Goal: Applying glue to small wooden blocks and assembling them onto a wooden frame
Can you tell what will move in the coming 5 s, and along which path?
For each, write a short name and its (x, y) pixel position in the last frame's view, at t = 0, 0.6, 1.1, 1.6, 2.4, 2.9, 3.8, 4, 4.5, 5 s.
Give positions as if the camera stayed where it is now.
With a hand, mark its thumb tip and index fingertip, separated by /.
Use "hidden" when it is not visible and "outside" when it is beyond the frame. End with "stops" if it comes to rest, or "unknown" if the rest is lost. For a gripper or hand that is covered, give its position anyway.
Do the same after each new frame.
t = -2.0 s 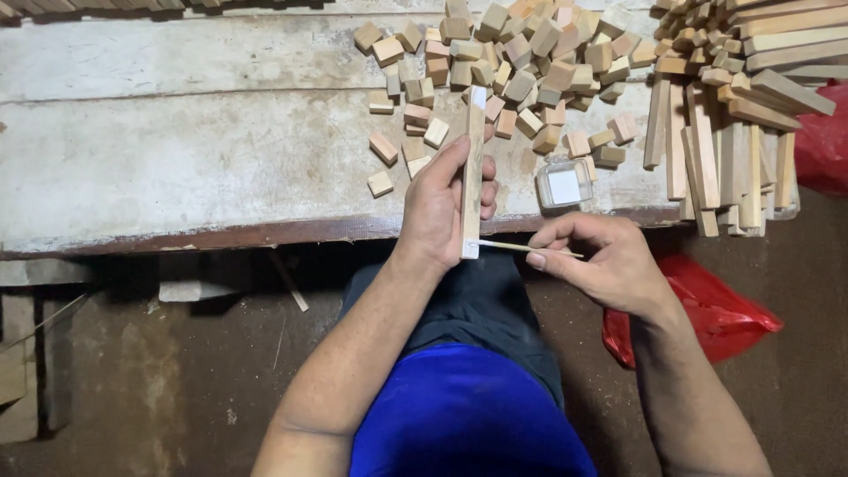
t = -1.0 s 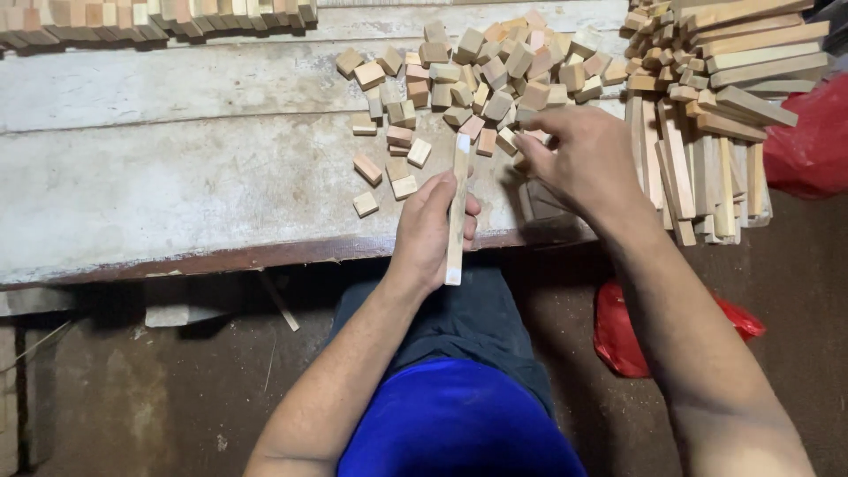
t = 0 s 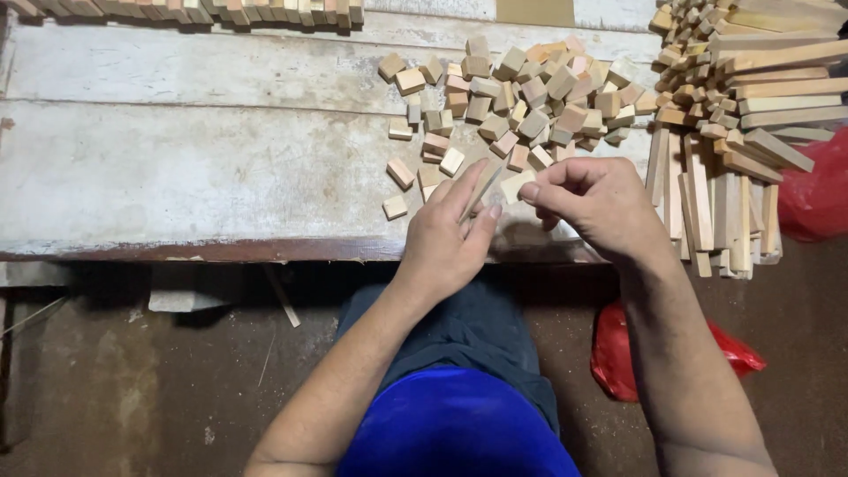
pale wooden strip: (461, 212) (458, 225) (445, 238) (447, 239) (483, 278) stops
small pale wooden block: (518, 187) (512, 195) (518, 197) (520, 201) stops
left hand: (497, 209)/(487, 157) (518, 223)/(499, 178) (512, 226)/(495, 178) (515, 230)/(498, 188) (504, 208)/(512, 228) (506, 211)/(516, 231) (505, 210)/(512, 230) (502, 209)/(511, 229) (504, 210)/(514, 229) (500, 208)/(517, 224)
right hand: (526, 191)/(530, 189) (523, 199)/(524, 200) (503, 201)/(509, 214) (509, 201)/(515, 216) (518, 199)/(508, 201) (518, 207)/(507, 207) (520, 208)/(510, 181) (518, 209)/(508, 181) (522, 205)/(498, 199) (518, 203)/(497, 201)

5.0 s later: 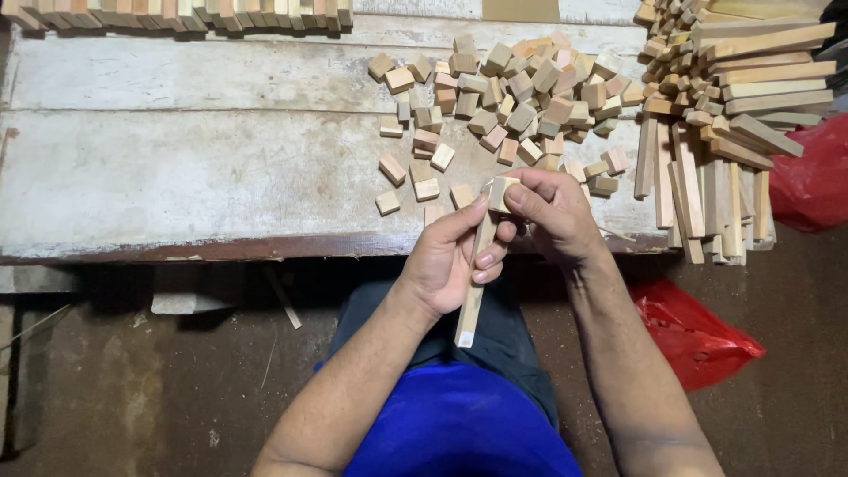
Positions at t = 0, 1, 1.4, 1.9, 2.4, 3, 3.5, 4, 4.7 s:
pale wooden strip: (478, 269) (470, 229) (465, 223) (427, 194) (454, 270) (416, 260) (386, 240) (407, 252) (433, 262)
small pale wooden block: (504, 193) (471, 143) (463, 136) (374, 132) (392, 275) (410, 329) (389, 310) (385, 324) (428, 332)
small pale wooden block: hidden hidden hidden hidden hidden (501, 128) (446, 157) (437, 206) (461, 193)
left hand: (488, 197)/(505, 211) (464, 192)/(500, 180) (459, 185)/(492, 173) (403, 170)/(419, 152) (429, 216)/(464, 237) (420, 252)/(413, 196) (391, 205)/(388, 189) (433, 209)/(435, 219) (442, 214)/(453, 213)
right hand: (505, 191)/(486, 191) (465, 129)/(471, 151) (507, 101)/(464, 143) (462, 197)/(458, 209) (468, 266)/(480, 268) (497, 137)/(497, 116) (452, 181)/(463, 156) (453, 211)/(438, 186) (462, 180)/(477, 195)

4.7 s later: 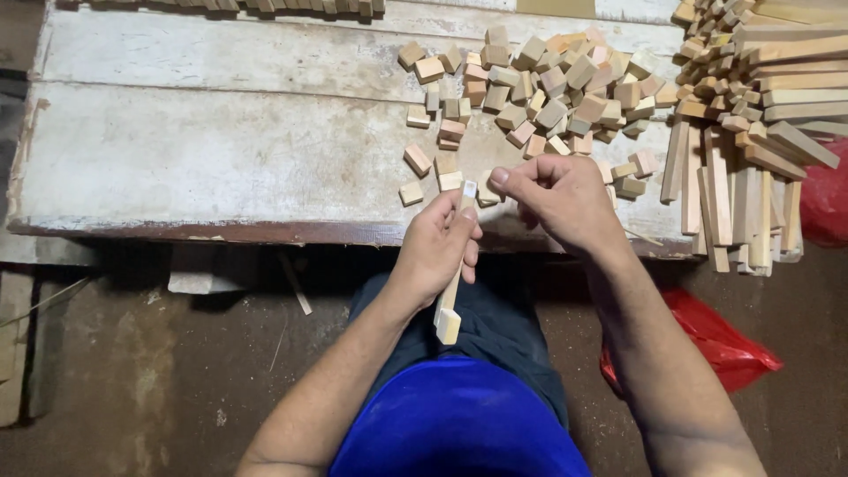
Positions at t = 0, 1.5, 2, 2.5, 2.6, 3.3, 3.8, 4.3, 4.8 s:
pale wooden strip: (456, 256) (458, 264) (460, 269) (468, 270) (468, 268) (461, 268) (466, 263) (462, 250) (435, 185)
small pale wooden block: (448, 326) (455, 338) (451, 342) (465, 346) (464, 343) (459, 342) (465, 339) (471, 322) (474, 246)
small pale wooden block: (490, 188) (483, 191) (488, 197) (483, 194) (480, 191) (478, 189) (478, 187) (467, 170) (409, 103)
left hand: (468, 208)/(479, 208) (473, 193)/(483, 208) (474, 199)/(487, 213) (471, 195)/(493, 209) (470, 194)/(490, 205) (463, 192)/(480, 204) (462, 195)/(489, 208) (450, 185)/(481, 183) (400, 125)/(426, 115)
right hand: (493, 175)/(506, 191) (489, 187)/(478, 176) (494, 191)/(474, 186) (482, 187)/(472, 200) (476, 186)/(469, 202) (469, 187)/(469, 204) (471, 185)/(470, 204) (502, 151)/(495, 182) (429, 187)/(452, 198)

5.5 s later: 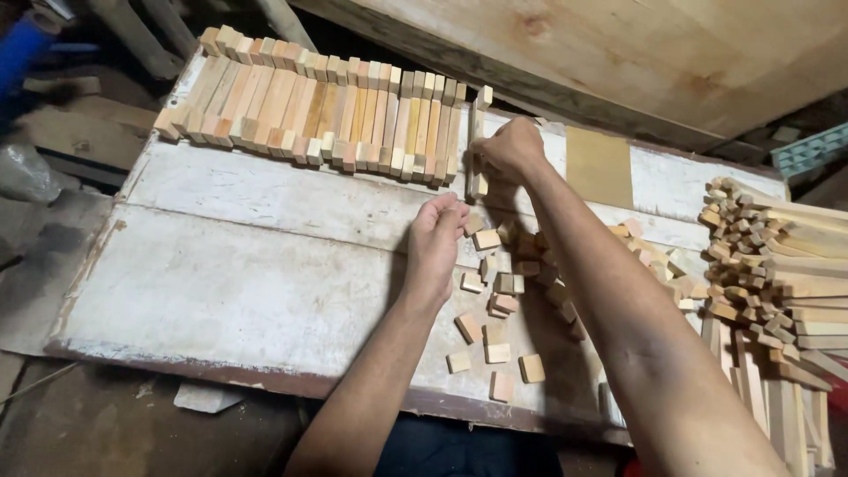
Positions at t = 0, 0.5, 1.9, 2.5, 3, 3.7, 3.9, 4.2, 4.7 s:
small pale wooden block: (480, 184) (463, 172) (462, 175) (462, 175) (462, 175) (462, 175) hidden hidden hidden
small pale wooden block: (485, 97) (471, 92) hidden (538, 135) (538, 135) hidden hidden hidden hidden
orange-tinted wooden strip: hidden hidden hidden hidden hidden (574, 414) (553, 430) (553, 449) (548, 443)
left hand: (458, 212)/(455, 197) (452, 201)/(449, 189) (640, 401)/(639, 388) (694, 425)/(695, 418) (680, 403)/(682, 396) (582, 410)/(571, 385) (561, 413)/(572, 407) (570, 440)/(565, 424) (558, 420)/(562, 407)
right hand: (473, 150)/(487, 156) (473, 138)/(479, 145) (767, 430)/(765, 424) (811, 342)/(836, 335) (808, 296)/(823, 291) outside (627, 468)/(633, 467) (628, 463)/(633, 463) (664, 436)/(668, 429)

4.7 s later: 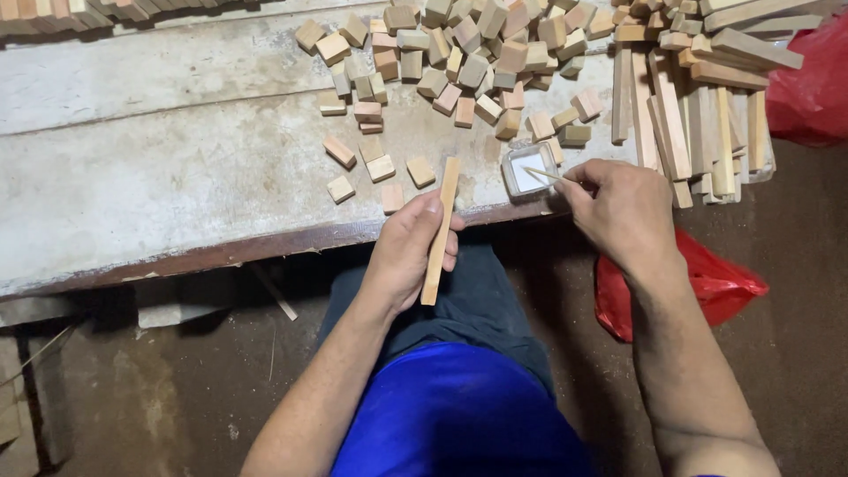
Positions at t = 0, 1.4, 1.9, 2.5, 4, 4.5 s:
thin glue applicator stick: (564, 180) (557, 169) (537, 186) (546, 172) (517, 233) (560, 176)
orange-tinted wooden strip: (440, 231) (457, 211) (462, 239) (462, 241) (423, 195) (460, 212)
left hand: (437, 203)/(452, 193) (456, 176)/(468, 158) (462, 200)/(485, 179) (464, 203)/(489, 182) (408, 154)/(434, 138) (453, 168)/(471, 177)
right hand: (564, 186)/(570, 179) (578, 180)/(573, 186) (552, 197)/(548, 202) (568, 178)/(558, 187) (524, 248)/(526, 235) (559, 148)/(573, 119)

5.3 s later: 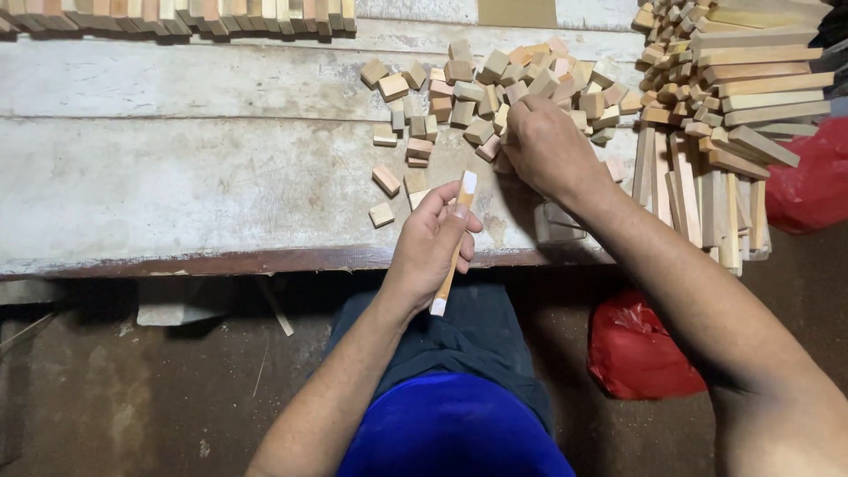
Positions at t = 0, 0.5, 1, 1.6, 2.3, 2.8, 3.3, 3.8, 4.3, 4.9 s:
orange-tinted wooden strip: (453, 242) (447, 242) (445, 260) (445, 268) (462, 279) (478, 314) (481, 319) (482, 323) (482, 320) (480, 310)
small cream wooden block: hidden (511, 214) (506, 230) (514, 236) (512, 237) (516, 242) (513, 243) (515, 246) (516, 245) (495, 226)
left hand: (463, 207)/(466, 190) (491, 242)/(469, 186) (505, 258)/(489, 208) (506, 262)/(496, 221) (521, 258)/(511, 231) (506, 249)/(518, 265) (505, 248)/(515, 271) (505, 252)/(514, 276) (503, 252)/(517, 270) (487, 235)/(504, 253)
right hand: (512, 150)/(521, 135) (513, 209)/(528, 189) (509, 231)/(525, 210) (498, 237)/(504, 253) (519, 239)/(506, 218) (524, 237)/(507, 229) (519, 237)/(505, 228) (518, 251)/(504, 243) (514, 246)/(505, 244) (490, 223)/(486, 233)

